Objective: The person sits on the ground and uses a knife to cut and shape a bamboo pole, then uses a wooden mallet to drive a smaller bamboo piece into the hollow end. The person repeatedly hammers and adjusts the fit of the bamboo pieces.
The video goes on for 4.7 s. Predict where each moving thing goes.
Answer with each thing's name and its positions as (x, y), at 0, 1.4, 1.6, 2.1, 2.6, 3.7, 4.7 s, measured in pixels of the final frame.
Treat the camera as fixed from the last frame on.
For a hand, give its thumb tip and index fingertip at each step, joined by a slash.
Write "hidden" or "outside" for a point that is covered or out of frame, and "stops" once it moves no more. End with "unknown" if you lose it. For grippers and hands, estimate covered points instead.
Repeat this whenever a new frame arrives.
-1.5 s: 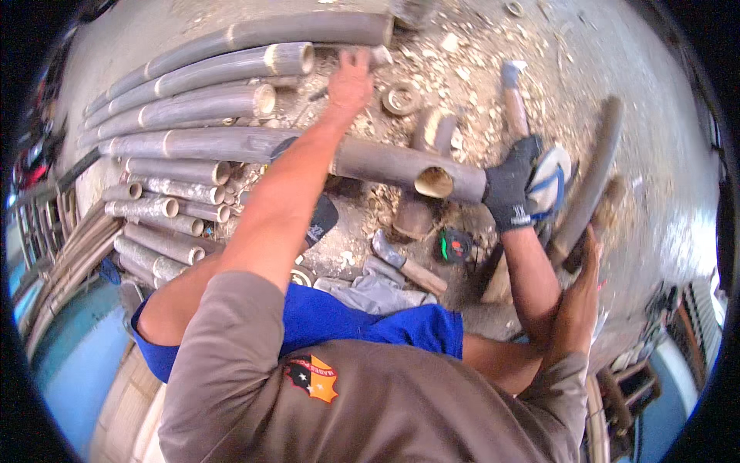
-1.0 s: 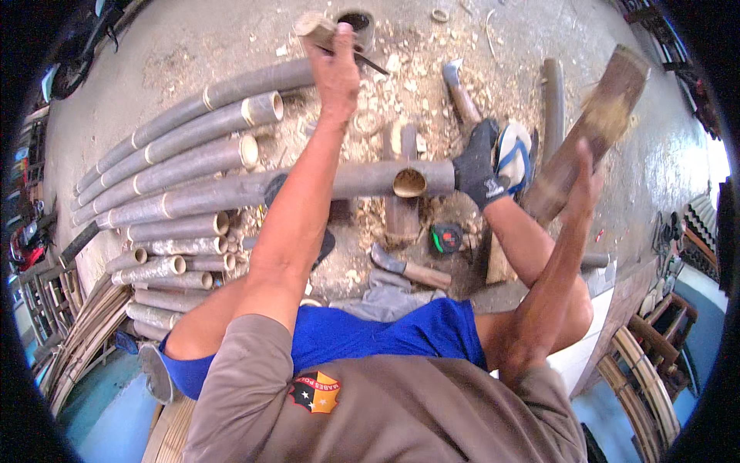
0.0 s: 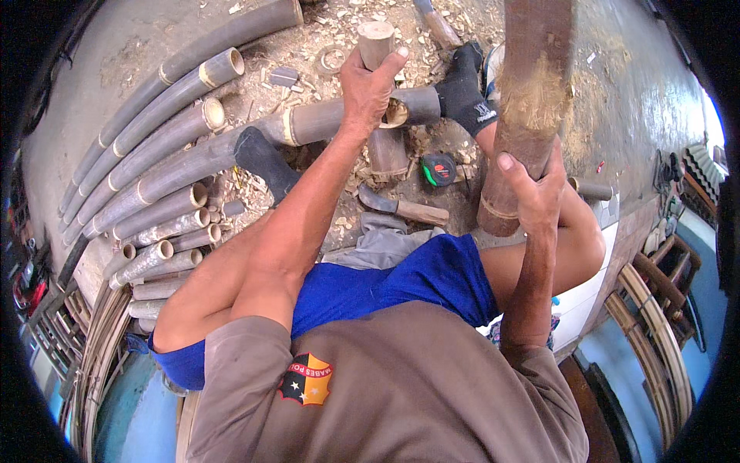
wooden-handled chisel: (376, 60) (365, 76) (361, 87) (368, 80) (376, 72) (384, 73) hidden
thick frayed bamboo mallet: (532, 104) (467, 33) (383, 43) (404, 111) (486, 81) (527, 53) (430, 121)
left hand: (403, 52)/(390, 50) (392, 81)/(383, 70) (390, 90)/(381, 77) (410, 111)/(407, 94) (405, 68)/(393, 64) (409, 75)/(398, 68) (429, 122)/(424, 100)
right hand: (501, 152)/(527, 121) (430, 81)/(432, 17) (435, 99)/(444, 22) (444, 174)/(465, 108) (484, 142)/(509, 92) (485, 51)/outside (459, 179)/(490, 117)

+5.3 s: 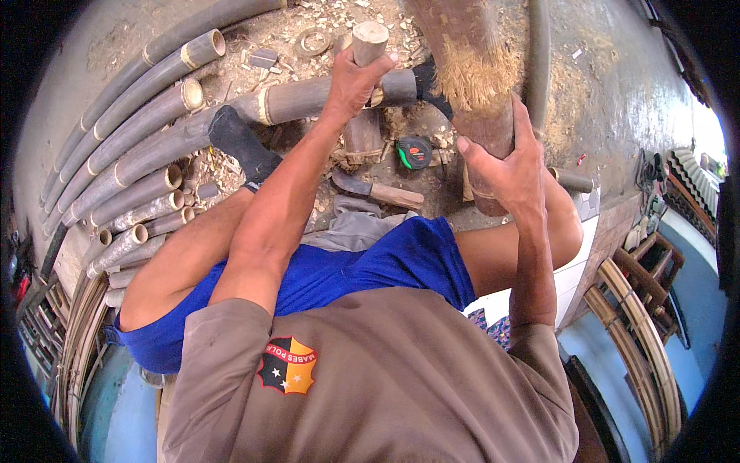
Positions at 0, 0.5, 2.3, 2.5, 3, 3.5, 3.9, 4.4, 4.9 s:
wooden-handled chisel: (368, 54) (362, 62) (342, 56) (367, 76) (363, 77) (359, 78) (325, 87) (328, 75) (414, 130)
thick frayed bamboo mallet: (474, 79) (404, 45) (437, 92) (479, 97) (428, 118) (470, 124) (469, 132) (471, 133) (491, 148)
left hand: (395, 58)/(385, 57) (395, 68)/(386, 61) (379, 67)/(372, 63) (394, 86)/(384, 74) (411, 112)/(408, 93) (344, 89)/(353, 60) (316, 104)/(331, 72) (328, 93)/(328, 73) (418, 141)/(422, 116)
right hand: (463, 142)/(505, 90) (431, 113)/(459, 51) (429, 161)/(471, 103) (439, 163)/(484, 114) (410, 178)/(446, 136) (441, 167)/(463, 140) (440, 177)/(464, 146) (439, 179)/(464, 147) (448, 198)/(478, 163)

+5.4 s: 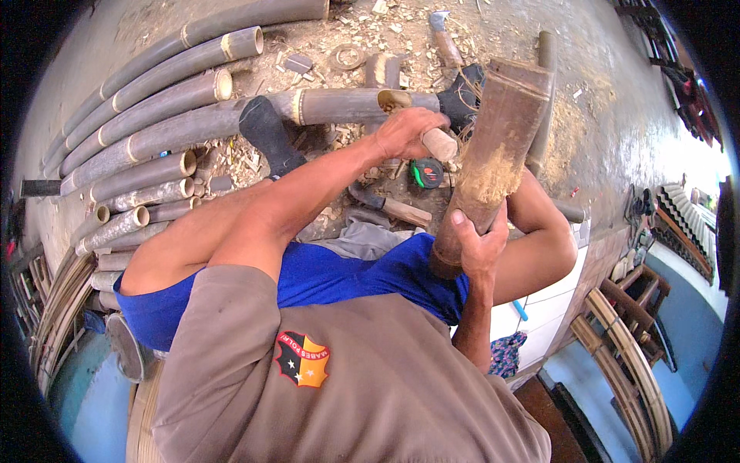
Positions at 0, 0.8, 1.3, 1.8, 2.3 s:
wooden-handled chisel: (430, 138) (418, 140) (421, 124) (424, 100) (419, 136)
thick frayed bamboo mallet: (491, 168) (495, 183) (481, 148) (463, 123) (472, 167)
left hand: (436, 153)/(440, 134) (426, 155)/(432, 138) (434, 137)/(437, 114) (442, 121)/(445, 94) (430, 151)/(433, 126)
right hand: (456, 213)/(485, 186) (436, 223)/(470, 196) (436, 185)/(463, 165) (444, 158)/(465, 141) (448, 204)/(465, 183)

